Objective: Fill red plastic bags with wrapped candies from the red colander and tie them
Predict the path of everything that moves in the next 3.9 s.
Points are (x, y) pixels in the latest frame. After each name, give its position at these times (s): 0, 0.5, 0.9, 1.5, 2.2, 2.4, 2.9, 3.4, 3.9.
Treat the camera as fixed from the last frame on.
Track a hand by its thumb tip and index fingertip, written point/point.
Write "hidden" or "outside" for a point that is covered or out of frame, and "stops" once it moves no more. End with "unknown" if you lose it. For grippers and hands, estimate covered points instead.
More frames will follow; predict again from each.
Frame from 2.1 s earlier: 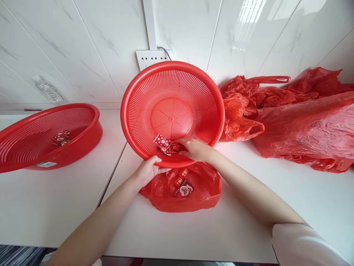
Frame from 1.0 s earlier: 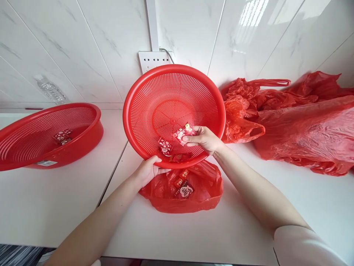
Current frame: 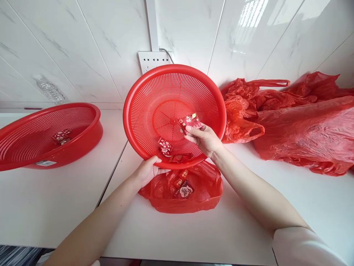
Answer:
red candy packet with green marks: (190, 123) (192, 123) (192, 128) (186, 143) (185, 158) (183, 152) (183, 181) stops
red snack packet with gold ends: (181, 157) (181, 157) (181, 157) (181, 157) (181, 158) (181, 158) (181, 159) (186, 138) (185, 159)
right hand: (188, 127)/(186, 125) (192, 123)/(189, 122) (189, 125)/(188, 126) (185, 138)/(179, 132) (189, 150)/(178, 144) (189, 147)/(178, 143) (183, 165)/(174, 153) (188, 138)/(183, 137) (183, 154)/(181, 154)

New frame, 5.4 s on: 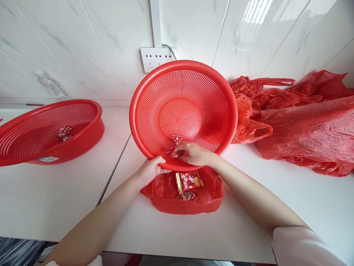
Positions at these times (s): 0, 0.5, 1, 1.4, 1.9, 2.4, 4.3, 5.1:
round red colander: (183, 115) (178, 117) (179, 117) (182, 116) (181, 117) (172, 121) hidden (155, 119)
large red colander: (53, 132) (53, 132) (53, 132) (53, 132) (53, 132) (53, 132) outside outside
dark red and white candy packet: (175, 153) (179, 131) (157, 186) stops
red white-dotted candy packet: (176, 140) (176, 140) (176, 140) (177, 153) (179, 143) (191, 195) stops
left hand: (167, 160)/(173, 155) (165, 157)/(172, 151) (166, 158)/(173, 155) (167, 159)/(174, 153) (167, 158)/(174, 151) (160, 150)/(167, 149) unknown
right hand: (182, 158)/(173, 156) (185, 131)/(183, 128) (178, 143)/(173, 149) (176, 161)/(170, 152) (183, 143)/(176, 142) (197, 146)/(190, 136) (112, 183)/(114, 163) (94, 186)/(86, 158)

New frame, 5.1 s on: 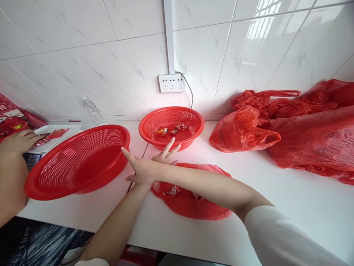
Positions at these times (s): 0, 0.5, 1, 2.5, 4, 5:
red plastic bag: (192, 198) (192, 198) (206, 162) (221, 159) (218, 146) (209, 152)
right hand: (126, 181)/(120, 159) (227, 172)/(225, 160) (252, 127)/(247, 123) (247, 117)/(243, 104) (229, 117)/(220, 124) (228, 127)/(223, 137)

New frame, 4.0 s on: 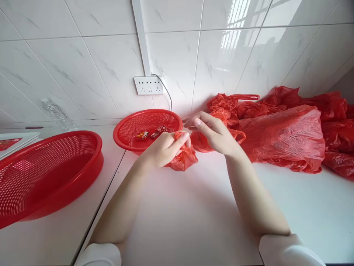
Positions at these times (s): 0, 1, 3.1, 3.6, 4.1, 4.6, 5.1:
red plastic bag: (182, 153) (177, 158) hidden hidden hidden hidden hidden
crumpled red plastic bag: hidden hidden (245, 74) (245, 74) (245, 74) (216, 62) (176, 130)
large full red plastic bag: (283, 137) (283, 137) (251, 131) (236, 124) (241, 118) stops
left hand: (188, 133)/(189, 148) (165, 128)/(168, 133) (157, 145)/(154, 152) (163, 145)/(161, 151) (165, 145)/(163, 150) (169, 146)/(167, 151) (171, 127)/(175, 124)
right hand: (194, 123)/(189, 130) (198, 131)/(195, 141) (267, 118)/(273, 126) (261, 111)/(260, 118) (224, 112)/(219, 110) (236, 69)/(229, 62) (173, 155)/(168, 143)

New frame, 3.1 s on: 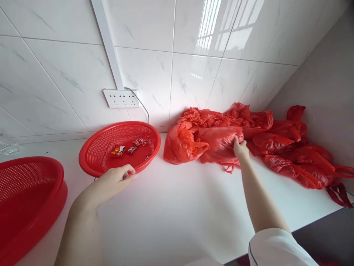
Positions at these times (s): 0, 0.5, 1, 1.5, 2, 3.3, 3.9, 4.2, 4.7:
crumpled red plastic bag: (217, 120) (217, 120) (217, 120) (188, 103) (154, 165) (129, 213) (150, 180) (152, 183) (156, 189)
large full red plastic bag: (220, 145) (208, 140) (213, 145) stops
left hand: (136, 174)/(133, 180) (143, 174)/(141, 178) (145, 173)/(143, 177) (149, 175)/(147, 179) (150, 157)/(154, 150) (38, 172)/(91, 193) (141, 180)/(144, 180) (137, 176)/(145, 177) (146, 194)/(147, 190)
right hand: (231, 135)/(235, 139) (226, 129)/(226, 133) (198, 134)/(194, 131) (205, 103)/(199, 94) (153, 194)/(148, 180) (176, 201)/(167, 193) (185, 136)/(184, 123) (159, 182)/(155, 185) (159, 188)/(157, 187)

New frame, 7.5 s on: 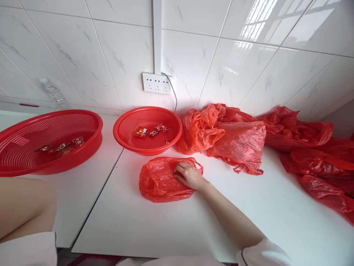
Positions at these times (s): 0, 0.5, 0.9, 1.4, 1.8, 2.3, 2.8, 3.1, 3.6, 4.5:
round red colander: (148, 131) (148, 131) (149, 129) (147, 120) (157, 119) (153, 123) (158, 125) stops
red white-dotted candy packet: (161, 129) (161, 129) (161, 129) (161, 129) (170, 144) (178, 150) (174, 176) stops
small red and gold candy: (166, 143) (166, 143) (166, 143) (166, 143) (166, 143) (166, 143) (167, 149) (167, 151) (167, 152) (163, 181)
small dark red candy packet: (153, 133) (153, 133) (153, 133) (153, 133) (153, 133) (153, 133) (153, 133) (153, 133) (153, 133) (160, 142)
right hand: (177, 175)/(176, 173) (171, 165)/(169, 164) (181, 143)/(177, 141) (178, 145)/(175, 143) (173, 150)/(174, 138) (179, 143)/(177, 143) (165, 153)/(161, 154) (163, 159)/(161, 154) (168, 152)/(163, 148) (171, 147)/(166, 149)

